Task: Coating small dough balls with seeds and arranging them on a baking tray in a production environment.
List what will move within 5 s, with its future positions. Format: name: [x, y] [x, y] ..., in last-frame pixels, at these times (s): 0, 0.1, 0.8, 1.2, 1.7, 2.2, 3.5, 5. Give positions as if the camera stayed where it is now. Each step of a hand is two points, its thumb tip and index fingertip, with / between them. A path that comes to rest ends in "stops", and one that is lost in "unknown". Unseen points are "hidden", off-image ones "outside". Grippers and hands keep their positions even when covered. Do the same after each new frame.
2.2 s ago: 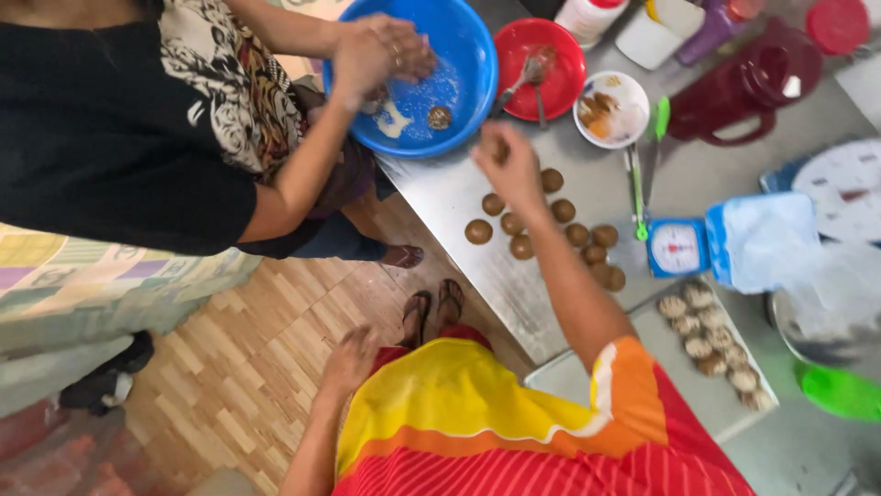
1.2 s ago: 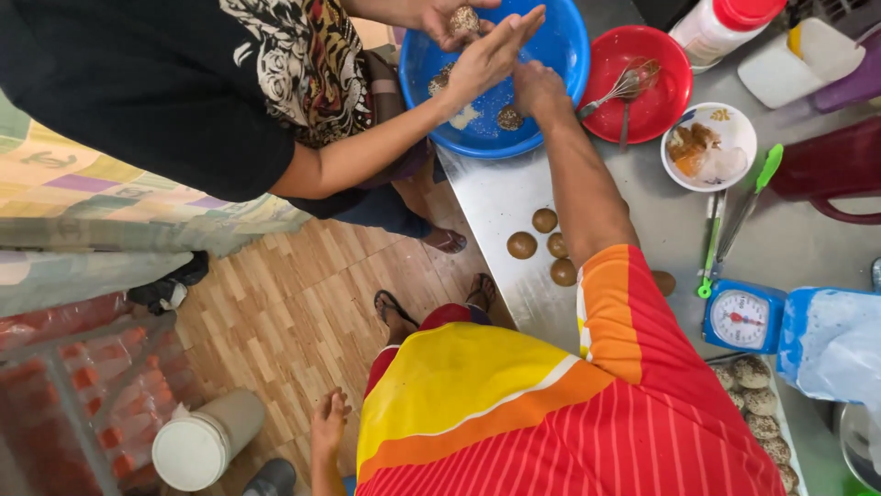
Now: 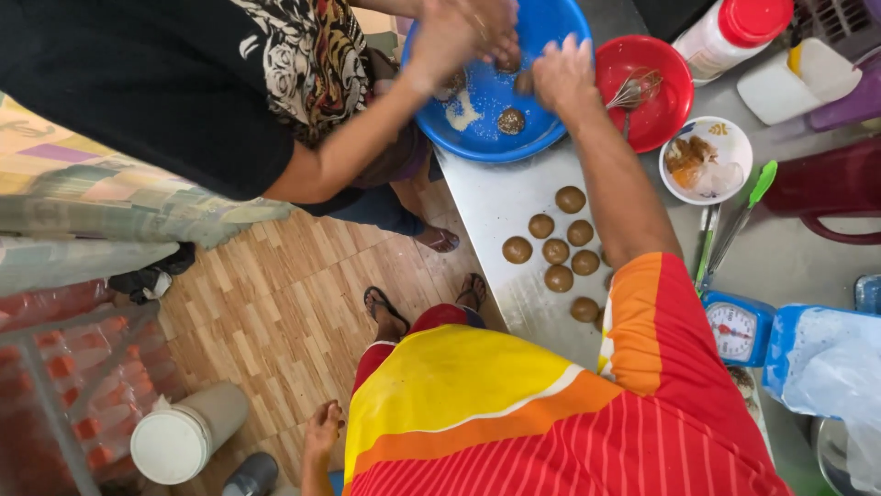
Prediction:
dough ball: [524, 83] [529, 62] [527, 102] [499, 131] [504, 105] [511, 90] [521, 97] [494, 81]
left hand: [334, 396]/[335, 401] [335, 397]/[336, 402] [337, 397]/[339, 397] [335, 389]/[339, 389] [340, 387]/[344, 386] [341, 378]/[345, 377] [341, 393]/[344, 391] [341, 389]/[345, 387]
right hand: [534, 86]/[543, 81] [537, 71]/[543, 67] [527, 73]/[541, 81] [521, 124]/[504, 121] [519, 105]/[507, 108] [533, 79]/[537, 83] [538, 99]/[538, 91] [521, 93]/[504, 95]

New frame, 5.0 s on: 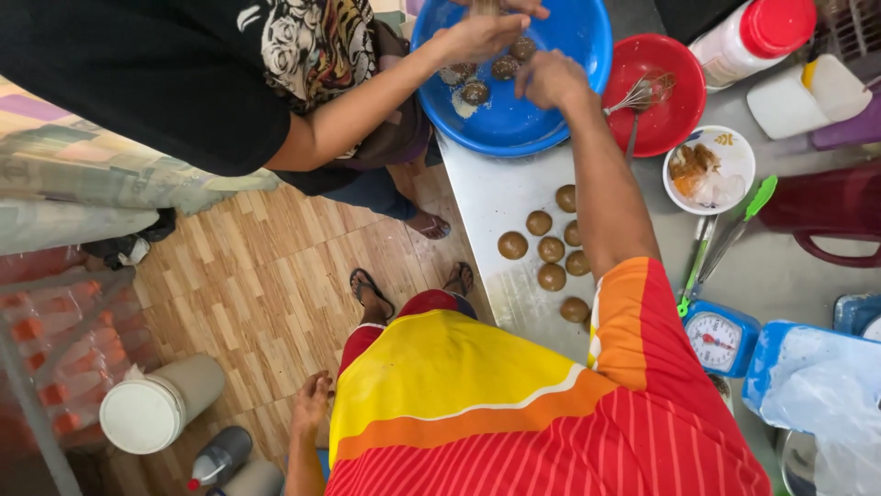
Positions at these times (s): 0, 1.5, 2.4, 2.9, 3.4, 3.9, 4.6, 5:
dough ball: [505, 68] [532, 99] hidden hidden [558, 59] [505, 315] [456, 484] outside
left hand: [323, 373]/[327, 370] [324, 369]/[329, 366] [320, 390]/[328, 386] [321, 384]/[326, 379] [316, 370]/[318, 367] [385, 294]/[405, 289] outside outside
right hand: [532, 83]/[513, 84] [527, 97]/[537, 92] [533, 88]/[514, 82] [541, 68]/[546, 20] [549, 75]/[571, 46] [549, 318]/[518, 275] [437, 486]/[458, 454] outside

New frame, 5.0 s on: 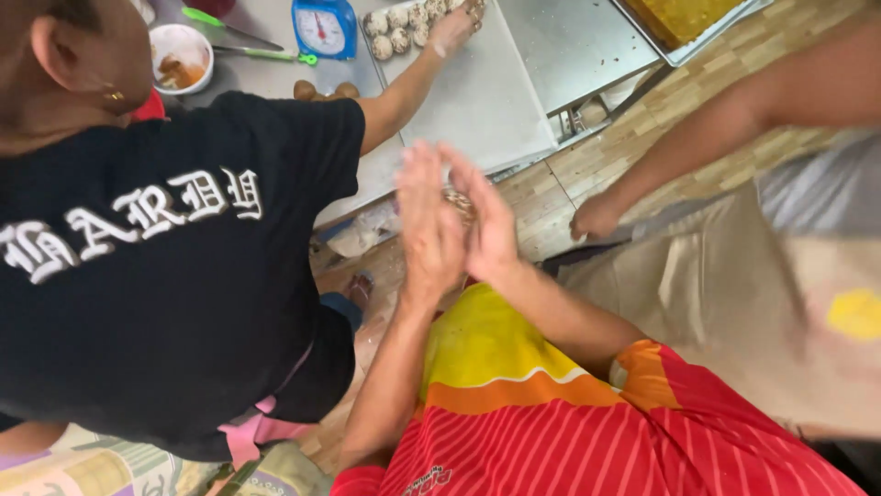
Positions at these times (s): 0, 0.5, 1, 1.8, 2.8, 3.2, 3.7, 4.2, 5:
dough ball: [458, 207] [487, 86] [502, 22] outside [485, 10] [484, 10] [483, 10] [482, 10] [463, 13]
seed-coated dough ball: hidden hidden [462, 34] [462, 34] [462, 34] [462, 34] [443, 27] stops
left hand: [451, 208]/[441, 156] [483, 50]/[468, 3] [512, 132]/[506, 127] [494, 132]/[485, 129] [400, 204]/[415, 197] [404, 200]/[414, 195] [423, 220]/[433, 213] [426, 202]/[433, 197] [428, 195]/[436, 196]
right hand: [465, 180]/[442, 154] [455, 55]/[427, 48] [500, 20]/[500, 10] [482, 10]/[472, 3] [489, 23]/outside [459, 42]/[469, 11] [444, 37]/[448, 7] [475, 15]/outside [469, 23]/[457, 4]

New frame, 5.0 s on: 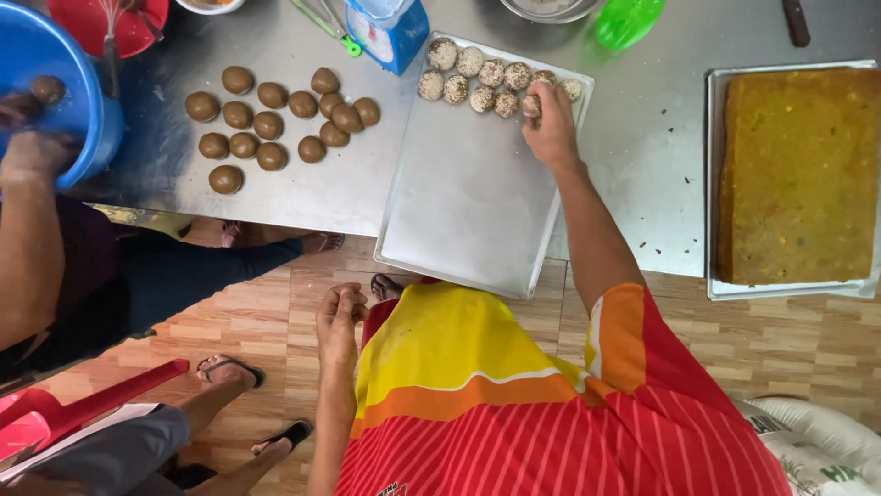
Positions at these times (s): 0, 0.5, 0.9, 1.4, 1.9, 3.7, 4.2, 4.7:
dough ball: [531, 106] [532, 122] [536, 108] [545, 94] stops
small blue kitchen scale: [385, 25] [385, 25] [385, 25] [385, 25] [385, 25] [385, 25] outside outside
left hand: [346, 289]/[358, 289] [342, 286]/[353, 280] [339, 282]/[351, 277] [338, 281]/[347, 278] [314, 376]/[325, 380] [291, 362]/[303, 363] unknown
right hand: [530, 122]/[528, 96] [526, 133]/[532, 99] [531, 121]/[536, 102] [354, 268]/[348, 267] [381, 252]/[389, 209] [410, 227]/[415, 198] [371, 46]/[411, 7] outside

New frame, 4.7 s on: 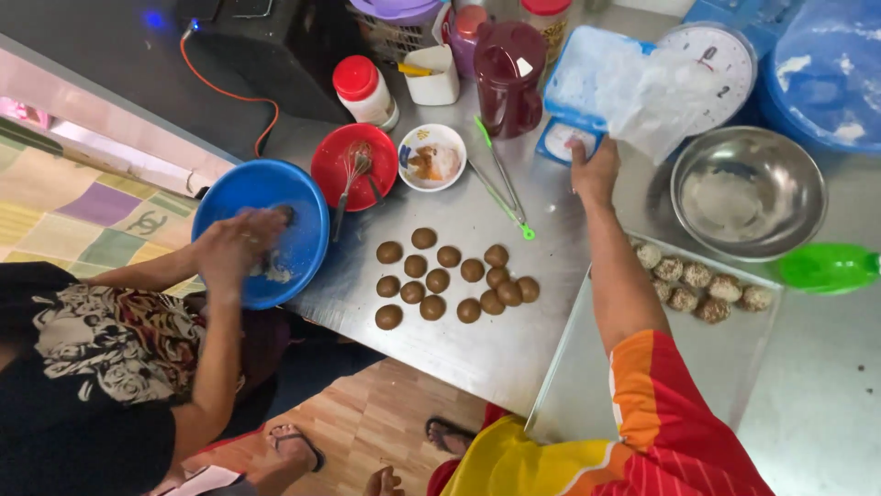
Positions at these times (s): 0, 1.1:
small blue kitchen scale: [581, 113] [511, 214]
left hand: [381, 458]/[399, 447] outside
right hand: [571, 138]/[594, 138] [406, 305]/[415, 327]

